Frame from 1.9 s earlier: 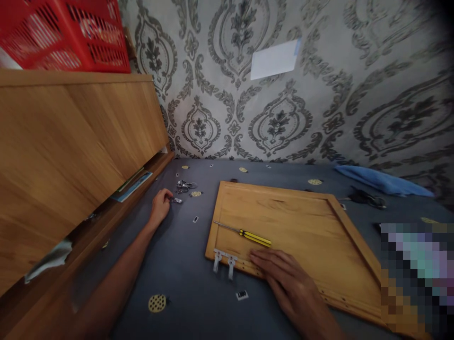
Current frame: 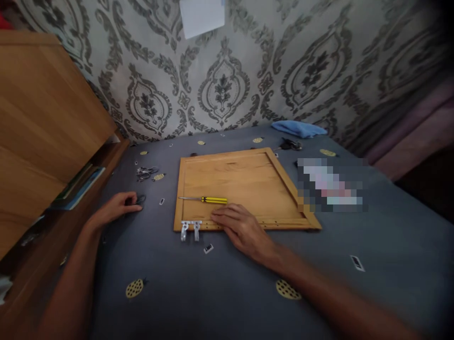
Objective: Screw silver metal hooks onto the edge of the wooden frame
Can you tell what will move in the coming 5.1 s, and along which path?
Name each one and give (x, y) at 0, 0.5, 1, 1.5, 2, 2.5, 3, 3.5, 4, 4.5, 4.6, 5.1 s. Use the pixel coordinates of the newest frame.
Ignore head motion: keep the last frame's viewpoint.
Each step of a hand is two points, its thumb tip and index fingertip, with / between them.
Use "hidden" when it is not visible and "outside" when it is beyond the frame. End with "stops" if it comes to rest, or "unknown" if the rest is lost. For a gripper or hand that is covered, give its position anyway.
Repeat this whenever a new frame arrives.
silver metal hook: (141, 200) (152, 210) (150, 218) (159, 211) (175, 213) (200, 223) (211, 229) (211, 230) (209, 230) stops
left hand: (143, 207)/(131, 207) (150, 211)/(148, 214) (148, 217)/(148, 213) (158, 210)/(157, 205) (174, 212)/(173, 205) (196, 216)/(199, 208) (204, 224)/(208, 208) (204, 243)/(205, 210) (205, 248)/(207, 214) (205, 249)/(206, 214) (205, 249)/(207, 215) (210, 250)/(210, 216)
right hand: (221, 222)/(207, 221) (220, 222)/(210, 222) (220, 222)/(209, 222) (220, 222)/(209, 223) (220, 222)/(209, 222) (211, 235)/(207, 226) (211, 237)/(213, 246) (208, 238)/(210, 252) (208, 239)/(209, 252) (207, 239)/(209, 253) stops

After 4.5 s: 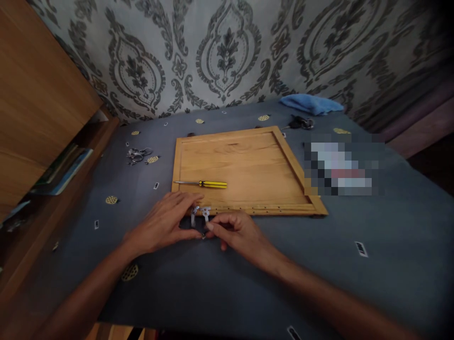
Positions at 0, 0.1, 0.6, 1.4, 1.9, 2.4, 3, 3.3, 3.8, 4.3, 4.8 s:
right hand: (204, 225)/(206, 238) (204, 225)/(206, 238) (206, 225)/(209, 240) (217, 222)/(212, 229) (225, 224)/(207, 216) (226, 225)/(207, 217) stops

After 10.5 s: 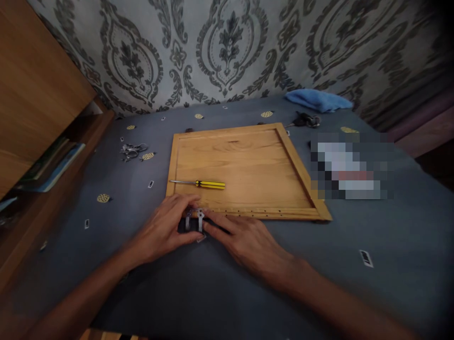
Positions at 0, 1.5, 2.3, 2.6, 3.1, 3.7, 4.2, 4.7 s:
left hand: (200, 233)/(201, 200) (173, 189)/(175, 183) (189, 232)/(197, 200) (189, 232)/(197, 201) (139, 172)/(147, 172) (132, 170)/(129, 162) (139, 168)/(136, 160) (146, 173)/(145, 167)
right hand: (219, 231)/(200, 225) (225, 229)/(200, 227) (224, 230)/(200, 227) (225, 229)/(199, 227) (234, 230)/(202, 226) stops

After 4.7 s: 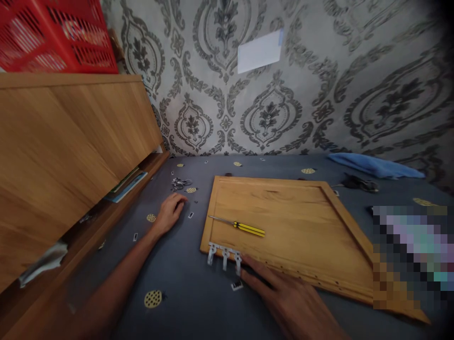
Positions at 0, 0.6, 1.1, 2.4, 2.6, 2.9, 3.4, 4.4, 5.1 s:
left hand: (188, 204)/(187, 199) (198, 209)/(197, 202) unknown
right hand: (275, 288)/(236, 272) (275, 288)/(235, 273) (273, 286)/(235, 272) (267, 288)/(233, 271) (264, 287)/(234, 273) stops

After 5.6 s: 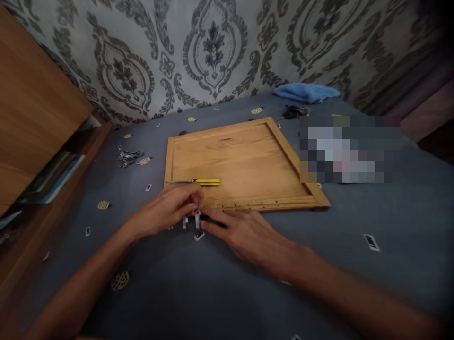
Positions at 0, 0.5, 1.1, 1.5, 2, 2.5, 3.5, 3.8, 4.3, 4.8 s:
left hand: (200, 202)/(203, 204) (197, 203)/(201, 206) (201, 203)/(202, 204) (203, 219)/(201, 207) (199, 228)/(202, 199) (200, 228)/(202, 199) (201, 228)/(198, 212) stops
right hand: (221, 226)/(202, 225) (221, 225)/(201, 224) (220, 226)/(201, 225) (220, 227)/(198, 223) (220, 228)/(199, 225) (220, 227)/(197, 220) (216, 226)/(196, 214) stops

